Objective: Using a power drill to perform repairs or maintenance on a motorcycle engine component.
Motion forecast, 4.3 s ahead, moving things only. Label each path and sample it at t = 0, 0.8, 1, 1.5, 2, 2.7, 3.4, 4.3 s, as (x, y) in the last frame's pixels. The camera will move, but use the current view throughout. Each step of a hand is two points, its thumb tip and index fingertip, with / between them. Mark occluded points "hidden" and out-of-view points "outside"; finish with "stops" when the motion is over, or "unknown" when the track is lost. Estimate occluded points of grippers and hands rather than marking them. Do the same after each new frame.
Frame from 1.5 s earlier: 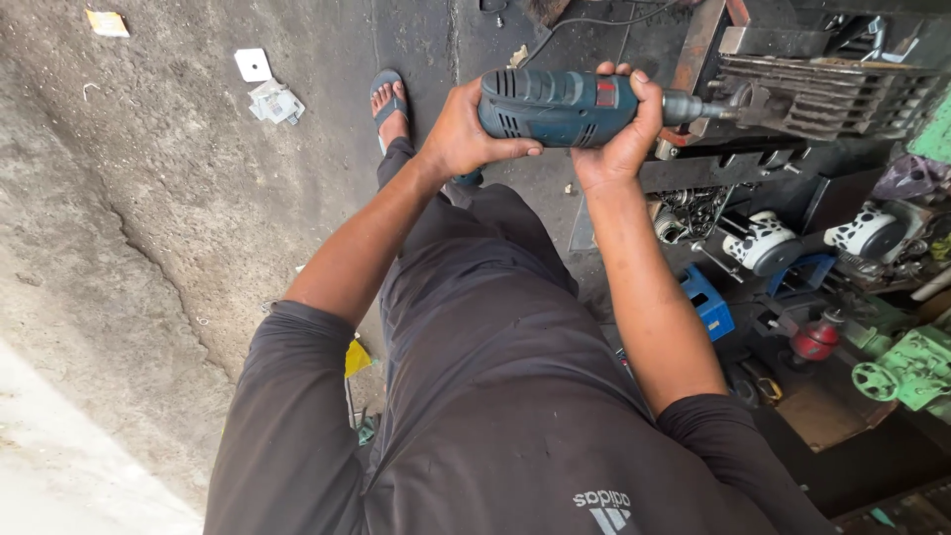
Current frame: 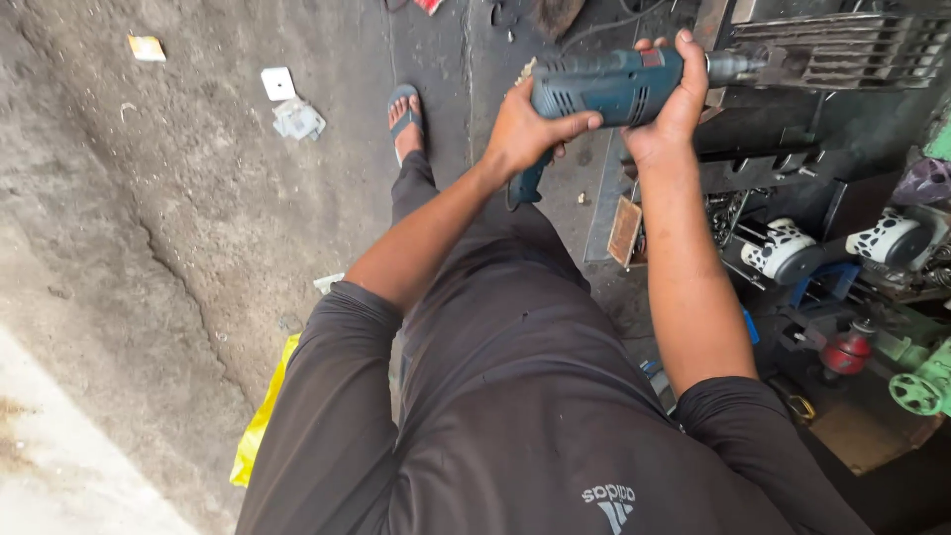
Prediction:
blue power drill: (617, 88) (605, 114) (601, 85) (624, 73) (631, 115) (701, 83) (691, 106) (801, 146)
left hand: (594, 121)/(565, 93) (577, 136)/(569, 136) (577, 108)/(564, 94) (596, 127)/(562, 60) (603, 198)/(599, 137) (701, 166)/(659, 90) (684, 196)/(650, 110) (766, 198)/(791, 118)
right hand: (683, 36)/(664, 43) (657, 66)/(643, 71) (676, 46)/(645, 47) (719, 53)/(647, 44) (683, 65)/(646, 67) (691, 118)/(675, 104) (677, 159)/(669, 120) (863, 136)/(824, 98)

